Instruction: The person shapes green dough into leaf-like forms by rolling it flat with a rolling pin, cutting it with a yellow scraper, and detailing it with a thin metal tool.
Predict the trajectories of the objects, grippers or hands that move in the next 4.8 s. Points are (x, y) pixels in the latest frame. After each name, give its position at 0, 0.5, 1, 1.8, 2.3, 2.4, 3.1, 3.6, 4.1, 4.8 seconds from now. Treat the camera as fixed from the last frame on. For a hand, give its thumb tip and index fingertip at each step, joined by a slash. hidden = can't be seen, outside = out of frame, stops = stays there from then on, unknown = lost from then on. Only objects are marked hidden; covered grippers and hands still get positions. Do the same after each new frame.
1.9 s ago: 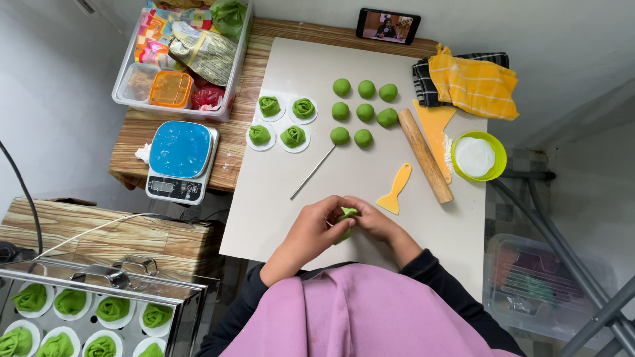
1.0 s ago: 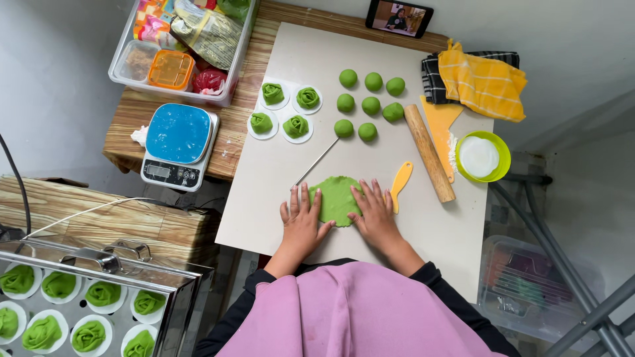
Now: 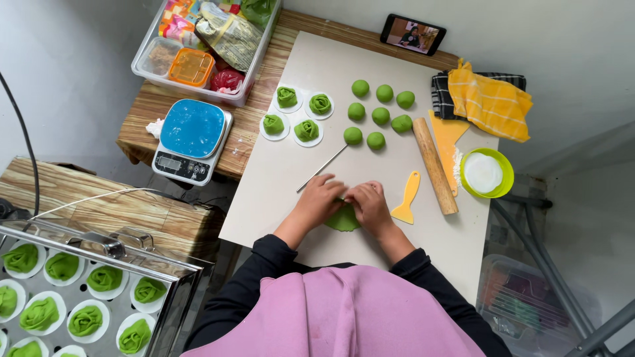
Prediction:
flattened green dough sheet: (343, 215) (359, 221) (352, 208) stops
wooden rolling pin: (435, 166) (435, 166) (435, 166) (435, 166) (435, 166) (434, 163) (353, 212) (348, 208) (347, 214) (348, 233)
left hand: (341, 204)/(345, 189) (352, 217)/(349, 218) (342, 226)/(325, 197) (346, 236)/(327, 202) (346, 238)/(326, 203) (344, 236)/(325, 203) (327, 196)/(305, 170) (326, 192)/(311, 166) (327, 208)/(312, 187) (329, 241)/(322, 225)
right hand: (346, 198)/(346, 198) (367, 215)/(372, 204) (375, 207)/(380, 192) (363, 228)/(376, 199) (403, 206)/(424, 183) (421, 196)/(439, 177) (377, 216)/(365, 204) (356, 179)/(366, 160) (353, 200)/(366, 174) (363, 240)/(366, 216)

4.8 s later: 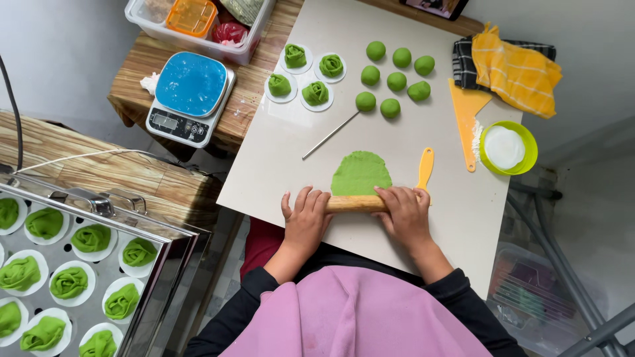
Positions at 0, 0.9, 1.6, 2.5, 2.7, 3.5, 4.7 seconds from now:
wooden rolling pin: (357, 203) (367, 156) (365, 150) (363, 171) (361, 177) (357, 185) (358, 168)
left hand: (334, 213)/(328, 195) (360, 137)/(342, 107) (358, 122)/(336, 94) (354, 160)/(333, 134) (354, 176)/(332, 147) (355, 197)/(335, 160) (357, 155)/(334, 122)
right hand: (371, 214)/(376, 188) (373, 133)/(387, 106) (374, 119)/(394, 89) (374, 155)/(386, 130) (374, 169)/(382, 143) (370, 193)/(386, 160) (368, 148)/(385, 116)

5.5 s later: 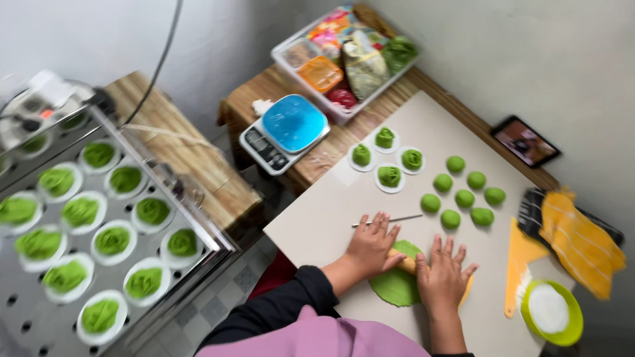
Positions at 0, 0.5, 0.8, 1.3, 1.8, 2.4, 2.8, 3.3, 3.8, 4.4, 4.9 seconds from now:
wooden rolling pin: (406, 263) (405, 277) (405, 286) (507, 282) (496, 279) stops
small yellow scraper: (467, 290) (467, 290) (467, 290) (467, 290) (467, 290) (464, 255) (438, 239) (439, 242) (457, 266) (449, 269) (441, 271)
left hand: (406, 258)/(398, 225) (386, 284)/(394, 255) (377, 297)/(390, 274) (385, 285)/(380, 244) (385, 284)/(381, 244) (385, 284)/(380, 244) (385, 283)/(380, 245) (402, 263)/(412, 235) (408, 263)/(408, 259) (392, 247)/(396, 232) (326, 247)/(328, 234)
right hand: (418, 255)/(438, 236) (406, 289)/(430, 267) (408, 307)/(420, 286) (495, 304)/(511, 296) (461, 290)/(479, 283) (463, 252)/(474, 248) (441, 234)/(450, 231) (440, 238)/(445, 236) (460, 262)/(470, 253) (417, 239)/(425, 222) (385, 192)/(401, 170)

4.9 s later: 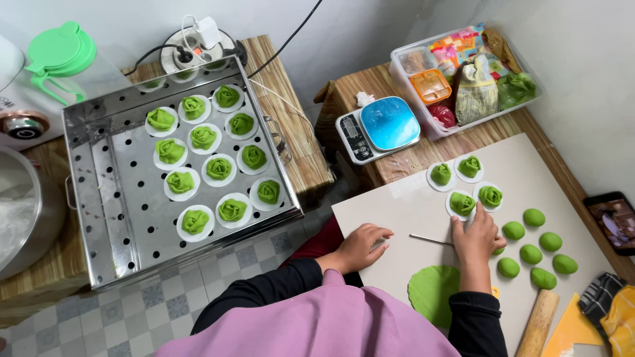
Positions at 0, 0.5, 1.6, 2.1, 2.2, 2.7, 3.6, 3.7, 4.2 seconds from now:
green dough rose on white paper: (461, 203) (460, 203) (370, 225) (340, 250) (332, 253) (259, 226) (128, 129) stops
left hand: (387, 244)/(392, 234) (387, 246)/(392, 238) (334, 233)/(333, 223) (332, 236)/(341, 239) (328, 239)/(335, 242) (239, 219)/(250, 211) (108, 130)/(103, 125) (107, 129)/(101, 125) (124, 125)/(115, 119)
right hand: (455, 218)/(479, 203) (451, 205)/(474, 200) (366, 234)/(379, 221) (337, 261)/(345, 245) (329, 266)/(335, 247) (356, 253)/(364, 232) (360, 244)/(369, 226) stops

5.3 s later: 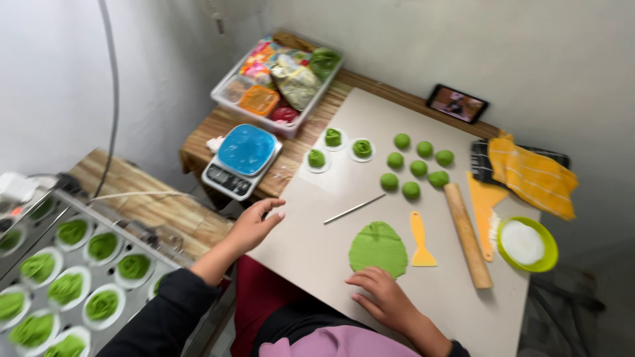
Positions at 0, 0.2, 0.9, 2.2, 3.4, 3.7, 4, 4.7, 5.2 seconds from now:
green dough rose on white paper: (316, 159) (316, 159) (317, 158) (314, 159) (77, 334) outside outside outside hidden
left hand: (282, 213)/(284, 202) (311, 182)/(299, 170) (328, 164)/(309, 154) (320, 167)/(309, 151) (111, 326)/(74, 317) outside outside (307, 263)/(294, 234) (391, 271)/(390, 235)
right hand: (354, 297)/(348, 283) (412, 313)/(408, 303) (422, 306)/(422, 295) (420, 303)/(419, 292) (350, 308)/(343, 290) (351, 301)/(347, 286) (351, 298)/(347, 283) (371, 300)/(366, 291) (425, 318)/(442, 296)

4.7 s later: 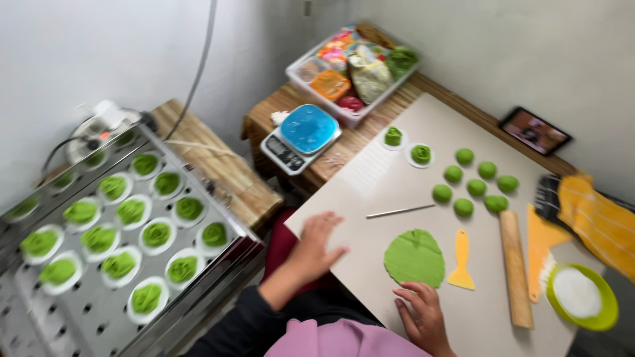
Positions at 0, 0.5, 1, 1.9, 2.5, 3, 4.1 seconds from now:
flattened green dough sheet: (414, 259) (414, 259) (414, 259) (411, 260) (406, 264) (408, 271) (396, 252)
left hand: (345, 249)/(338, 219) (424, 280)/(429, 244) (417, 258)/(413, 226) (408, 252)/(409, 227) (415, 254)/(414, 251) (419, 264)/(428, 266) (385, 260)/(375, 229)
right hand: (400, 302)/(397, 292) (449, 336)/(472, 318) (447, 321)/(463, 306) (422, 233)/(426, 236) (424, 256)/(435, 247) (422, 273)/(438, 257) (421, 246)/(440, 226)

